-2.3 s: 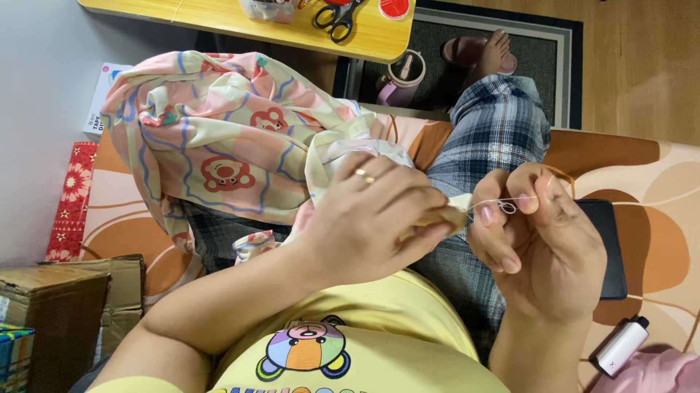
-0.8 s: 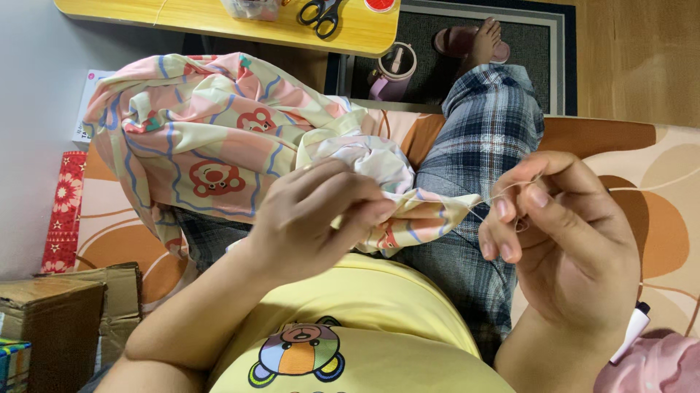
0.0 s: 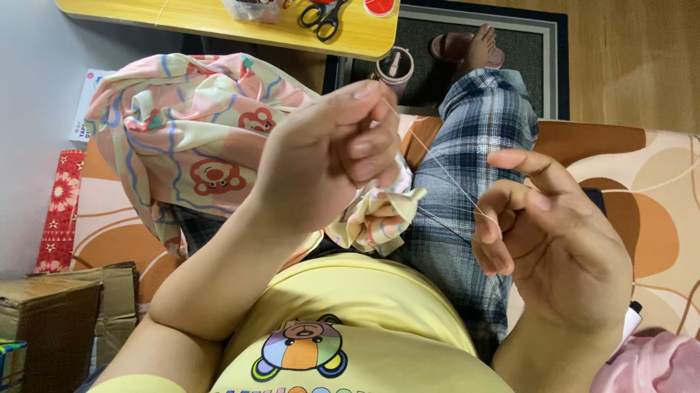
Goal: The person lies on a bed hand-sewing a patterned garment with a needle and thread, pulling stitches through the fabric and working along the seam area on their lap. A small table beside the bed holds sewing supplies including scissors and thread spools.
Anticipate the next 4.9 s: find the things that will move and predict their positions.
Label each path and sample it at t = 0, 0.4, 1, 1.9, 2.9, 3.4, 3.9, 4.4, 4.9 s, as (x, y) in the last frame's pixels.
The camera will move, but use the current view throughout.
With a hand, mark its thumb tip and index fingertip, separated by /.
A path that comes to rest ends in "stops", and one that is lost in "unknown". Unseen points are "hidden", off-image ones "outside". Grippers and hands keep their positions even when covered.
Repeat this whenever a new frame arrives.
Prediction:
needle with white thread: (437, 162) (449, 147) (435, 138) (433, 138) (464, 127) (486, 142) (492, 167) (523, 178) (521, 177)
left hand: (365, 90)/(374, 124) (364, 101)/(399, 89) (332, 77)/(346, 80) (327, 75)/(347, 83) (369, 75)/(384, 88) (418, 107)/(427, 114) (387, 87)/(401, 99) (450, 183)/(432, 160) (453, 213)/(443, 208)
right hand: (548, 198)/(499, 158) (530, 201)/(506, 171) (535, 204)/(530, 168) (508, 203)/(488, 214) (580, 188)/(551, 197) (602, 214)/(574, 197) (626, 223)/(613, 214) (641, 205)/(612, 172) (645, 194)/(619, 172)

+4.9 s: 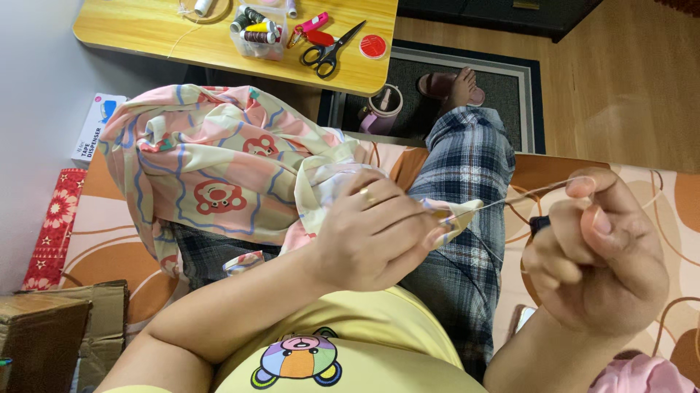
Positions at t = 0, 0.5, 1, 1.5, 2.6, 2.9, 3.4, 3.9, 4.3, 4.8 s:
needle with white thread: (498, 202) (500, 196) (490, 199) (501, 215) (517, 195) (515, 194) (520, 192) (487, 214) (490, 219) (521, 229)
left hand: (439, 233)/(429, 228) (464, 245)/(439, 225) (414, 201)/(407, 199) (382, 109)/(391, 118) (457, 238)/(447, 230) (469, 236)/(453, 223) (458, 230)/(450, 227) (420, 223)/(413, 223) (412, 224)/(406, 222) (462, 248)/(443, 233)
right hand: (604, 219)/(581, 199) (599, 207)/(577, 193) (622, 204)/(596, 213) (580, 260)/(549, 206) (634, 216)/(565, 168) (633, 214)/(564, 165) (623, 220)/(571, 170) (533, 224)/(577, 217) (522, 227)/(524, 217) (567, 218)/(573, 209)

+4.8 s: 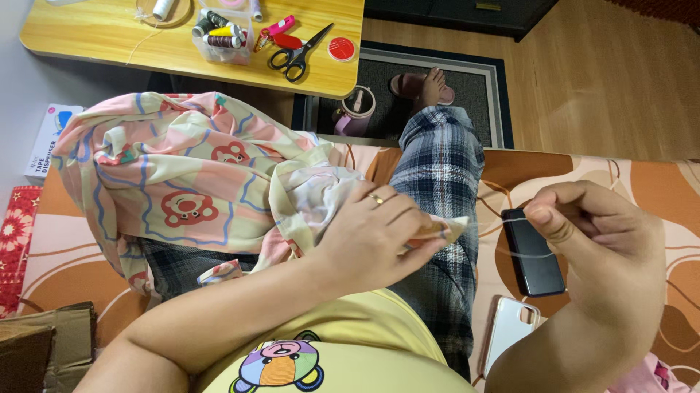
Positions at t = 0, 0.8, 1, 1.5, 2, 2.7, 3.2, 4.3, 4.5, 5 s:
needle with white thread: (492, 222) (469, 221) (464, 216) (460, 210) (478, 219) (489, 218) (457, 194) (441, 219) (433, 228) (449, 216)
left hand: (438, 244)/(419, 231) (433, 238)/(425, 221) (416, 239)/(416, 216) (384, 217)/(397, 201) (427, 229)/(426, 217) (450, 231)/(448, 223) (414, 173)/(426, 190) (380, 129)/(400, 141) (337, 182)/(353, 190) (322, 256)/(330, 263)
right hand: (533, 209)/(538, 201) (509, 209)/(503, 202) (515, 191)/(511, 187) (477, 226)/(480, 207) (505, 220)/(510, 203) (522, 217)/(530, 206) (489, 218)/(483, 211) (486, 238)/(435, 198) (496, 248)/(444, 195) (493, 246)/(454, 183)

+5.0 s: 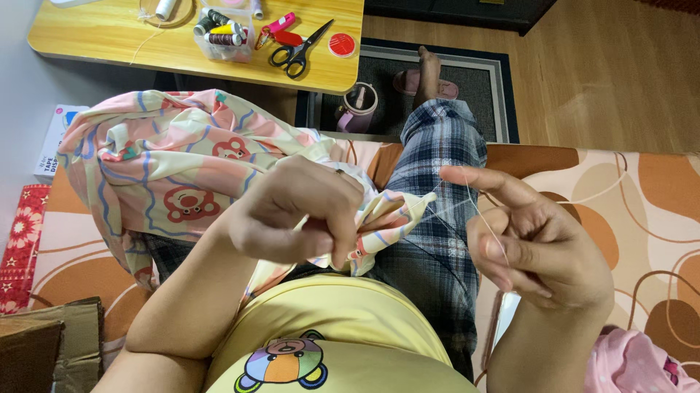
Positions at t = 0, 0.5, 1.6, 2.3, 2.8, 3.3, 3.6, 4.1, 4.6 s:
needle with white thread: (448, 207) (411, 176) (420, 147) (452, 143) (535, 175) (542, 156) (480, 154) (459, 141) (444, 135)
left hand: (320, 248)/(329, 255) (301, 117)/(315, 122) (307, 120)/(322, 124) (363, 117)/(374, 125) (451, 148)/(455, 174) (462, 171)/(474, 194) (403, 118)/(402, 145) (384, 108)/(391, 132) (384, 102)/(391, 124)
right hand: (494, 238)/(454, 175) (508, 219)/(483, 230) (539, 185)/(523, 205) (581, 195)/(527, 169) (668, 186)/(623, 121) (609, 198)/(606, 99) (580, 188)/(548, 192) (469, 194)/(490, 180) (463, 191)/(480, 188)

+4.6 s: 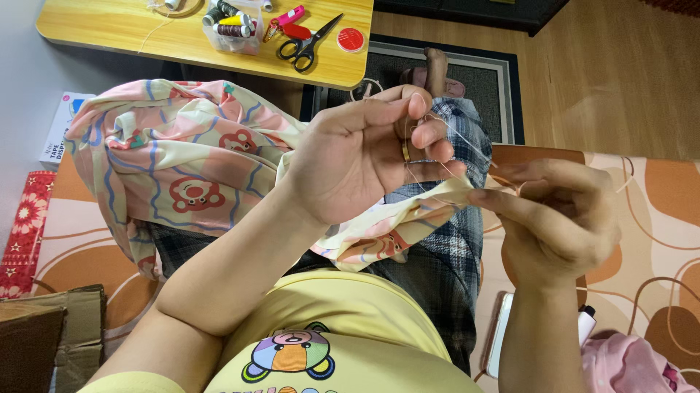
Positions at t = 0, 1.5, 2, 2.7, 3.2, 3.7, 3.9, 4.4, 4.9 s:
needle with white thread: (454, 133) (463, 209) (520, 257) (447, 193) (479, 214) (478, 215) (463, 221) (463, 210) (475, 204)
left hand: (395, 97)/(401, 120) (351, 109)/(354, 134) (482, 264)/(489, 223) (405, 198)/(391, 162) (393, 206)/(386, 198) (383, 214)/(373, 204) (344, 174)/(345, 181) (358, 184)/(361, 190) (367, 168)/(367, 177)
right hand: (470, 190)/(488, 187) outside/(680, 306) (644, 276)/(638, 290) (594, 251)/(619, 263) (626, 259)/(640, 309) (635, 243)/(633, 302) (607, 241)/(623, 297) (596, 238)/(609, 288) (611, 243)/(624, 291)

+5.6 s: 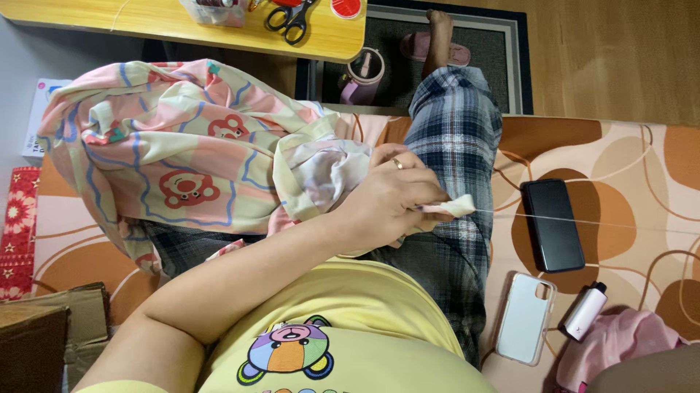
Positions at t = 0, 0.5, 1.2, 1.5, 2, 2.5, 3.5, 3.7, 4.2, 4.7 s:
pink and cream bear-print garment: (213, 160) (214, 161) (217, 167) (169, 152) (229, 164) (219, 163) (186, 144) (218, 161) stops
needle with white thread: (514, 214) (501, 217) (465, 133) (342, 126) (278, 122) (124, 81) (350, 166) (410, 202) (430, 211) (427, 217)
left hand: (428, 220)/(437, 209) (425, 228)/(432, 189) (444, 140)/(463, 169) (306, 63)/(339, 118) (99, 29)/(152, 62) (33, 48)/(78, 72) (328, 166)/(333, 149) (372, 205)/(393, 189) (398, 234)/(417, 207) (391, 247)/(408, 220)
right hand: (631, 249)/(662, 267) (604, 246)/(644, 236) (468, 96)/(463, 85) (422, 184)/(424, 174) (438, 211)/(443, 185) (453, 208)/(455, 187) (457, 205)/(468, 197) (452, 213)/(470, 200) (455, 212)/(464, 221) (455, 210)/(460, 217)

